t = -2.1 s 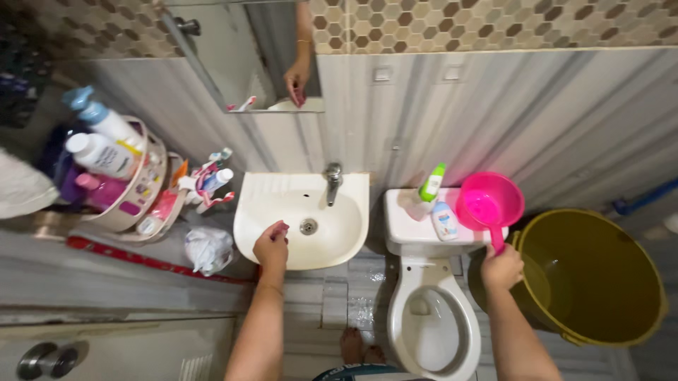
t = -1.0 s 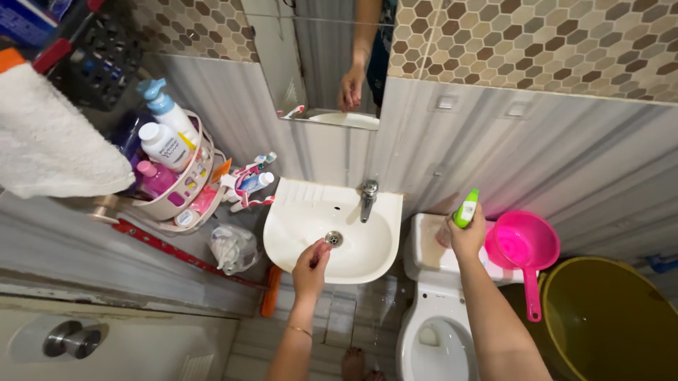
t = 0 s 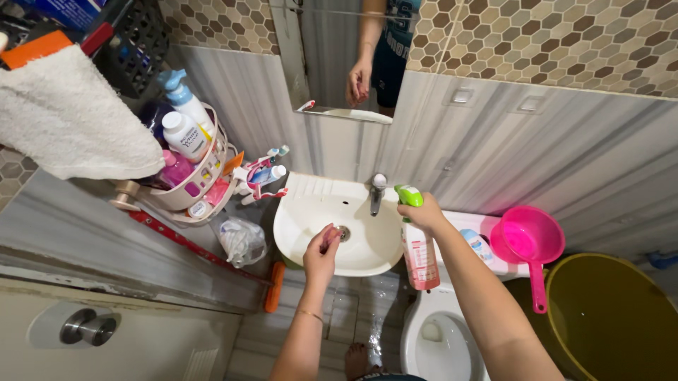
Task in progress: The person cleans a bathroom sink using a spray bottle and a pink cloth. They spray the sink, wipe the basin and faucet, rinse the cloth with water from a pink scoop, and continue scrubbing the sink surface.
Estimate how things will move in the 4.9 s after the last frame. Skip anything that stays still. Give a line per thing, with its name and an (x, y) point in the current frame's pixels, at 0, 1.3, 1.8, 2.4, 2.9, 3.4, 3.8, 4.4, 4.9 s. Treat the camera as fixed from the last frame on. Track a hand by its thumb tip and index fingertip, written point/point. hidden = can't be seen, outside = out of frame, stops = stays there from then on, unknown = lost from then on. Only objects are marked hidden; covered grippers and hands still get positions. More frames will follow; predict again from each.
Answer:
spray bottle with green trigger: (417, 241) (433, 284) (415, 312) (368, 290) (378, 293) (437, 318) (444, 314) (441, 320) (425, 336)
small pink scrubbing cloth: (329, 237) (331, 239) (295, 242) (269, 256) (277, 268) (296, 267) (330, 271) (347, 275) (354, 282)
left hand: (338, 238)/(332, 225) (340, 240)/(334, 228) (303, 240)/(297, 229) (276, 255)/(269, 244) (286, 265)/(279, 254) (306, 267)/(299, 254) (331, 260)/(328, 251) (352, 266)/(345, 258) (352, 269)/(348, 263)
right hand: (400, 209)/(402, 208) (423, 247)/(426, 244) (392, 284)/(387, 276) (350, 268)/(346, 257) (361, 267)/(358, 258) (411, 289)/(407, 278) (428, 290)/(427, 276) (424, 302)/(426, 278) (408, 317)/(415, 294)

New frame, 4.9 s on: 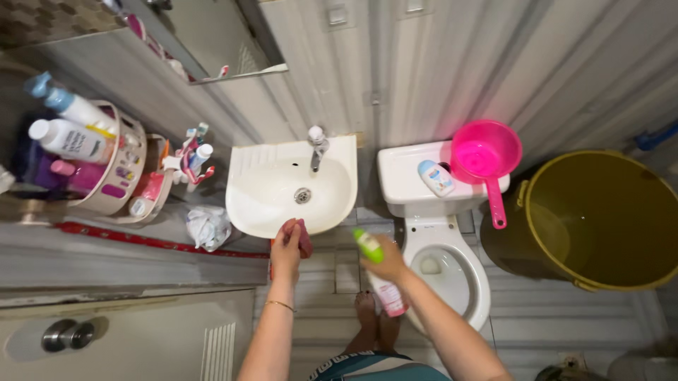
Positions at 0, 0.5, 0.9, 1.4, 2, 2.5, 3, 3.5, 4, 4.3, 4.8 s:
spray bottle with green trigger: (381, 275) (396, 207) (407, 155) stops
small pink scrubbing cloth: (302, 239) (295, 231) (283, 228) (277, 228) (300, 137) (307, 125) (305, 130) (309, 146) (303, 156) (310, 142) (331, 134)
left hand: (296, 228)/(295, 222) (283, 223)/(286, 218) (270, 225)/(269, 218) (266, 230)/(263, 221) (291, 169)/(293, 160) (275, 193)/(276, 189) (298, 180)/(294, 172) (316, 170)/(308, 167) (315, 171)/(301, 167) (317, 170)/(300, 155) (316, 169)/(310, 166)
right hand: (362, 260)/(368, 238) (386, 199)/(393, 190) (395, 147)/(410, 139) (405, 178)/(432, 156) (308, 150)/(306, 136) (319, 136)/(312, 123) (318, 141)/(307, 127) (320, 154)/(310, 144) (317, 169)/(304, 159) (322, 154)/(312, 143) (336, 142)/(333, 134)

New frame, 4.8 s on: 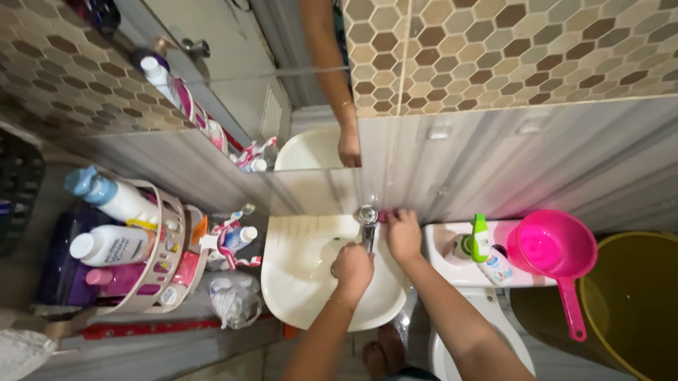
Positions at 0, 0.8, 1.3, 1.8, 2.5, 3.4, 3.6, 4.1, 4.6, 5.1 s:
small pink scrubbing cloth: (386, 216) (385, 221) (386, 215) (387, 214) (360, 209) (359, 228) (357, 244) (372, 232) (386, 220) (379, 248)
left hand: (372, 257)/(365, 253) (366, 250)/(357, 249) (365, 251)/(357, 249) (365, 251)/(357, 250) (371, 254)/(365, 249) (353, 252)/(349, 236) (355, 246)/(356, 236) (363, 243)/(364, 237) (363, 245)/(363, 235) (378, 256)/(376, 238)
right hand: (392, 225)/(388, 215) (395, 233)/(388, 223) (391, 221)/(388, 215) (393, 226)/(391, 222) (372, 225)/(362, 210) (375, 242)/(362, 232) (371, 257)/(358, 252) (386, 245)/(374, 234) (390, 238)/(387, 225) (396, 258)/(382, 248)

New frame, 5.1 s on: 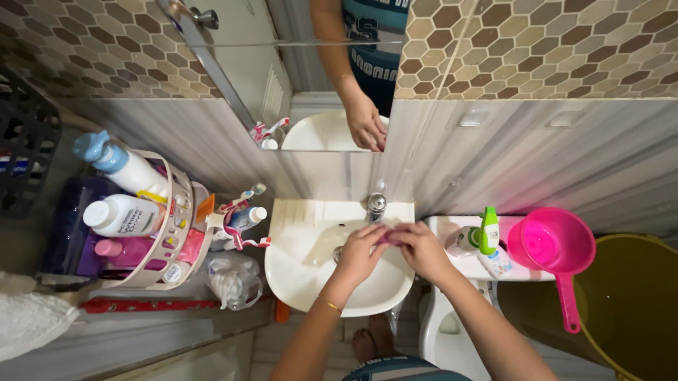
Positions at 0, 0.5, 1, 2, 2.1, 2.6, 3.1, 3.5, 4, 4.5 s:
small pink scrubbing cloth: (389, 236) (352, 214) (361, 206) (303, 205) (317, 205) (281, 202) (354, 212) (311, 206) (331, 207) (332, 226)
left hand: (388, 244)/(386, 226) (348, 231)/(344, 215) (363, 223)/(364, 208) (304, 205)/(300, 205) (319, 205)/(316, 206) (280, 201)/(283, 202) (356, 217)/(356, 210) (313, 213)/(308, 202) (334, 208)/(332, 209) (332, 235)/(330, 218)
right hand: (404, 247)/(392, 237) (386, 222)/(383, 208) (410, 233)/(411, 216) (413, 248)/(413, 233) (412, 246)/(412, 233) (413, 245)/(413, 233) (415, 247)/(413, 234) (423, 251)/(422, 239) (438, 267)/(434, 253) (457, 244)/(486, 226)

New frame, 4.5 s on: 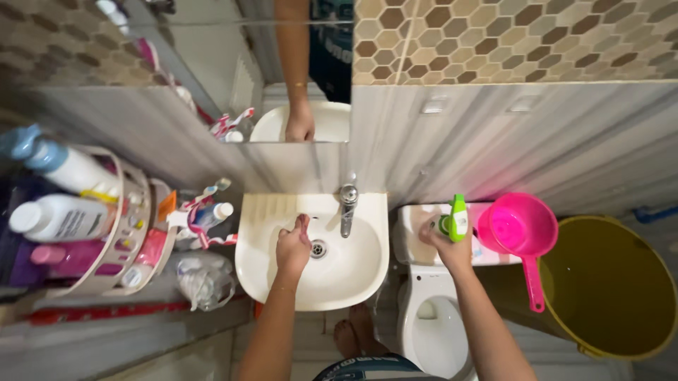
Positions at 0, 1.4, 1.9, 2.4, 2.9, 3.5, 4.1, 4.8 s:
spray bottle with green trigger: (447, 224) (366, 268) (441, 233) (446, 221) (448, 214) stops
small pink scrubbing cloth: (303, 223) (252, 260) (275, 253) (297, 250) (307, 259) (285, 231) (251, 199) (247, 208)
left hand: (304, 232)/(301, 215) (256, 265)/(242, 252) (279, 262)/(265, 244) (299, 259)/(285, 242) (299, 266)/(299, 259) (276, 258)/(275, 239) (266, 287)/(242, 280) (266, 285)/(241, 278)
right hand: (428, 233)/(455, 214) (343, 266)/(335, 249) (436, 218)/(447, 195) (431, 218)/(455, 202) (406, 281)/(409, 270) (303, 238)/(299, 235) (266, 206)/(260, 201) (263, 219)/(258, 212)

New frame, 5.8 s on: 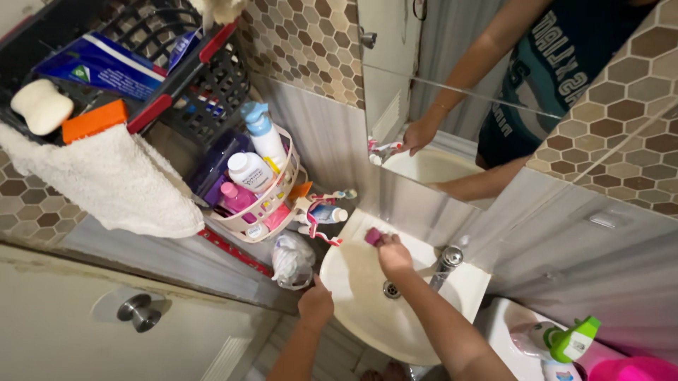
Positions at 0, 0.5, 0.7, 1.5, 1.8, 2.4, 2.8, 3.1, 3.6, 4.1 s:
small pink scrubbing cloth: (374, 237) (344, 285) (340, 268) (351, 276) (385, 317) (380, 306) (450, 307) (470, 287) (477, 283) (467, 274)
right hand: (385, 252)/(382, 246) (351, 302)/(347, 295) (344, 288)/(340, 277) (356, 291)/(355, 290) (391, 329)/(391, 327) (381, 316)/(378, 303) (452, 326)/(448, 315) (475, 310)/(468, 293) (481, 308)/(478, 289) (468, 301)/(466, 279)

